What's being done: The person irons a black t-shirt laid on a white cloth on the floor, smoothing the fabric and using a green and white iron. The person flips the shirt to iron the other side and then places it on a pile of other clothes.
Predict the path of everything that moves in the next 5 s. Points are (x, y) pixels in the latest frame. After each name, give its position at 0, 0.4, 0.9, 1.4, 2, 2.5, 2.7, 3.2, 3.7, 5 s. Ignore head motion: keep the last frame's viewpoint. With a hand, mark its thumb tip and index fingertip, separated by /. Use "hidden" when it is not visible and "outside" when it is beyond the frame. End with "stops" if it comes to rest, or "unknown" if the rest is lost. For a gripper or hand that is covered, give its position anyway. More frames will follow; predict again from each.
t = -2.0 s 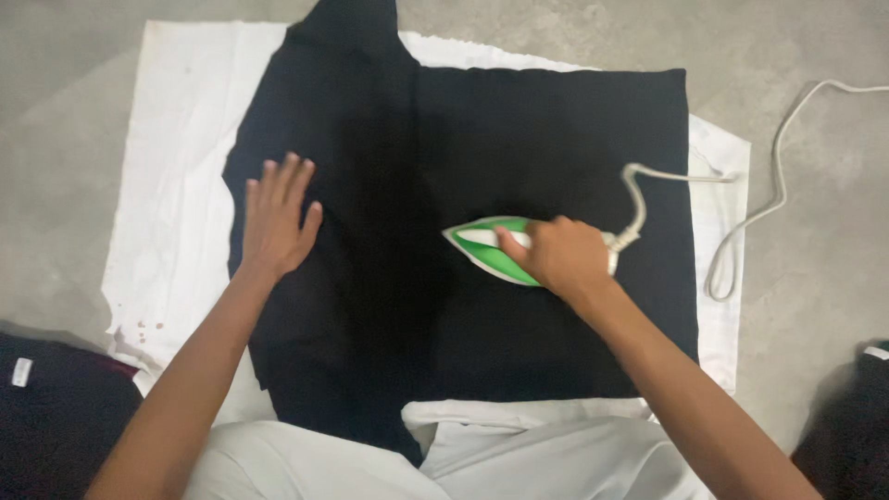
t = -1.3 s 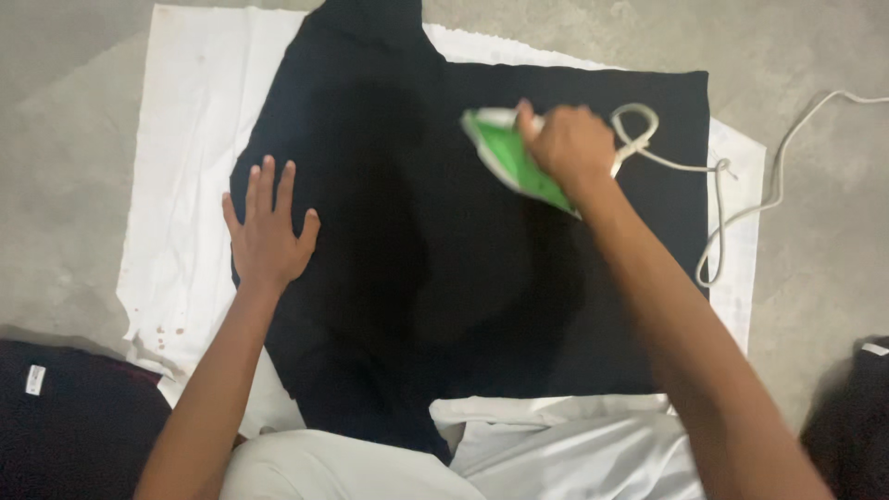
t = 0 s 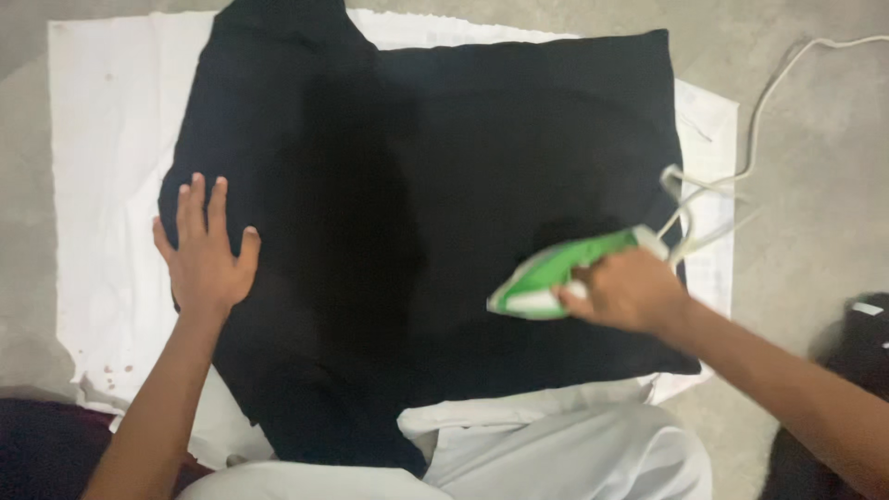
green and white iron: (572, 275) (582, 278) (636, 139) (494, 149) (349, 155) (309, 175) (320, 220) (249, 228) (270, 225) (789, 242)
left hand: (251, 232)/(222, 183) (250, 231)/(223, 181) (251, 231)/(223, 182) (243, 210)/(211, 171) (161, 157)/(152, 125) (186, 289)/(173, 249) (185, 289)/(157, 253) (191, 292)/(176, 294) (184, 299)/(177, 306) (169, 289)/(149, 295)
right hand: (564, 280)/(603, 288) (578, 290)/(611, 290) (639, 86)/(669, 121) (465, 102)/(505, 132) (274, 118)/(337, 137) (222, 140)/(292, 162) (228, 190)/(294, 205) (142, 218)/(222, 217) (173, 220)/(255, 221) (861, 317)/(819, 294)

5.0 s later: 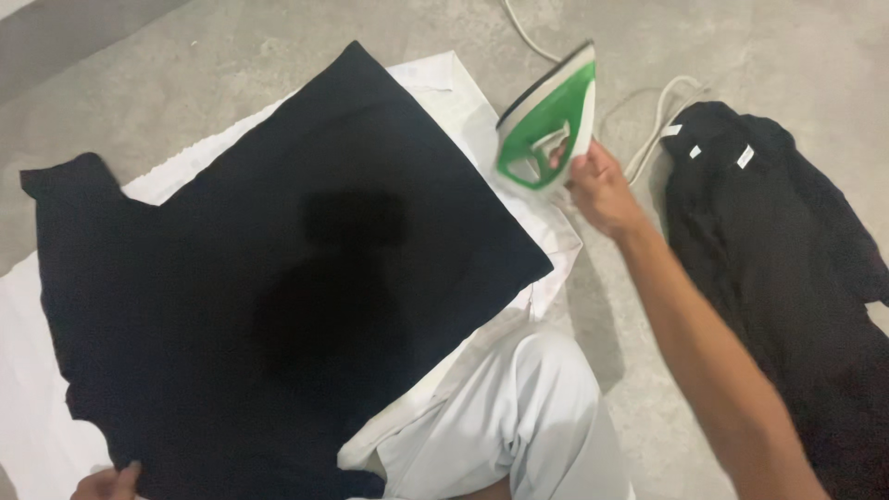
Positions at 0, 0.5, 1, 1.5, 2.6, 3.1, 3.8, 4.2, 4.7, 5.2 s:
black t-shirt: (278, 299) (289, 295) (270, 306) (318, 253) (141, 388) outside outside outside outside outside
left hand: (138, 459)/(130, 473) (146, 454)/(137, 493) (158, 427)/(159, 425) (204, 342)/(187, 330) outside outside outside outside outside outside
right hand: (579, 160)/(557, 157) (545, 153)/(536, 141) (430, 298)/(425, 271) (304, 337)/(288, 315) (273, 482)/(287, 457) outside outside outside outside outside

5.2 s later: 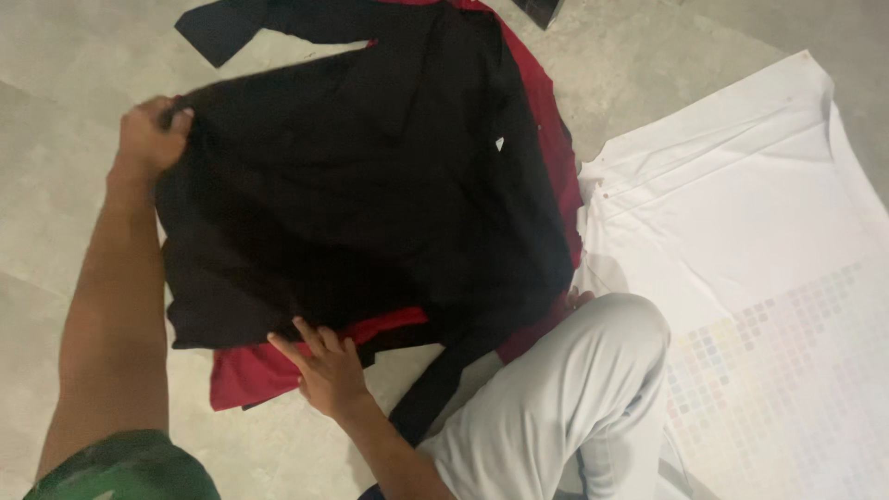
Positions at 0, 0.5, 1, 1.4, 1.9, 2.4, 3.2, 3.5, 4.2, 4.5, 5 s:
black t-shirt: (354, 194) (350, 195) (344, 201) (344, 197) (346, 199) (413, 173) stops
left hand: (187, 110)/(184, 117) (125, 39)/(64, 10) (235, 310)/(210, 306) (179, 337)/(173, 355) (243, 351)/(209, 338) (598, 312)/(598, 303) outside outside outside outside outside
right hand: (304, 379)/(271, 335) (303, 383)/(305, 341) (293, 381)/(289, 342) (313, 378)/(304, 358) (415, 340)/(410, 323) outside outside outside outside outside outside

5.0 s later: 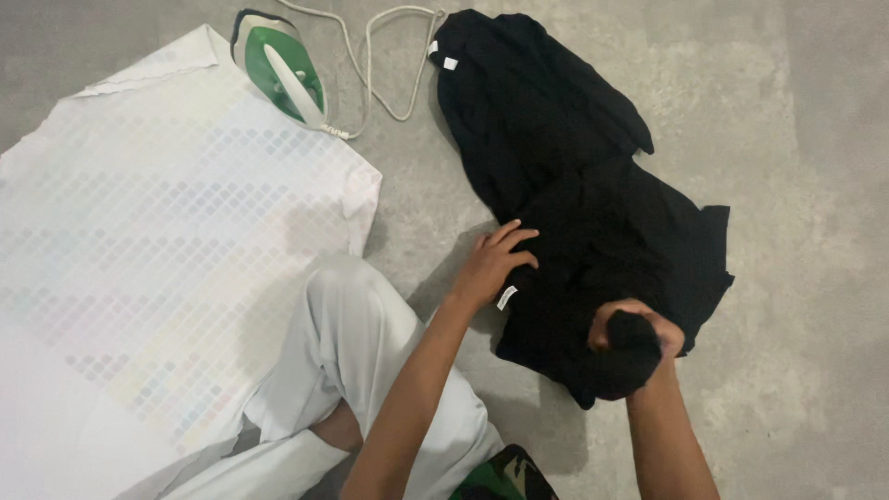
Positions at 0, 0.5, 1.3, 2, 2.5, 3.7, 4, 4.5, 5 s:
black t-shirt: (597, 285) (615, 288) (537, 268) (392, 257) (175, 349) (174, 396) (201, 370) (146, 375) (160, 376)
left hand: (517, 265)/(532, 270) (479, 323)/(458, 302) (469, 329)/(466, 311) (230, 327)/(233, 314) outside outside outside outside outside
right hand: (637, 329)/(601, 332) (782, 236)/(771, 241) (598, 255)/(570, 256) (427, 152)/(460, 127) outside (300, 209)/(309, 202) (241, 215)/(249, 197) (225, 170)/(245, 135) (282, 210)/(295, 199)

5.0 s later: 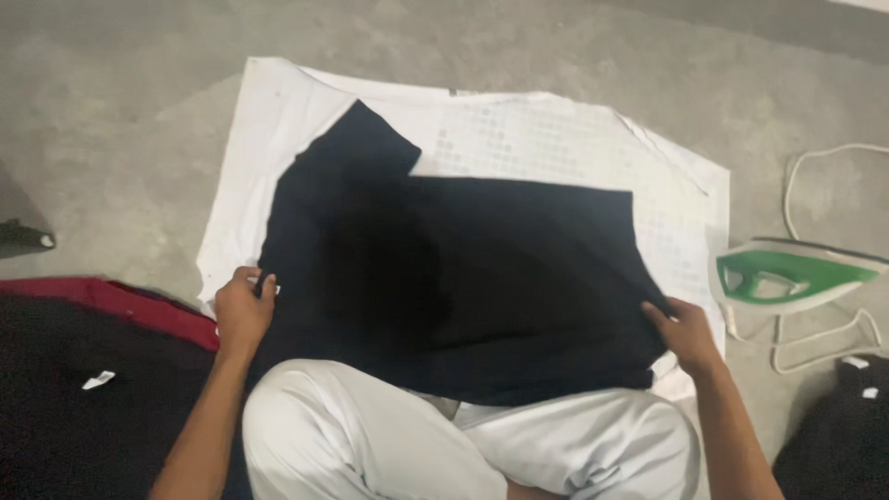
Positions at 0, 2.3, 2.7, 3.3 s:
green and white iron: (792, 275) (777, 264) (752, 252) (519, 255)
black t-shirt: (447, 285) (470, 282) stops
right hand: (643, 306)/(649, 305) (749, 283)/(769, 288) (744, 244)/(767, 228) (501, 244)/(532, 242)

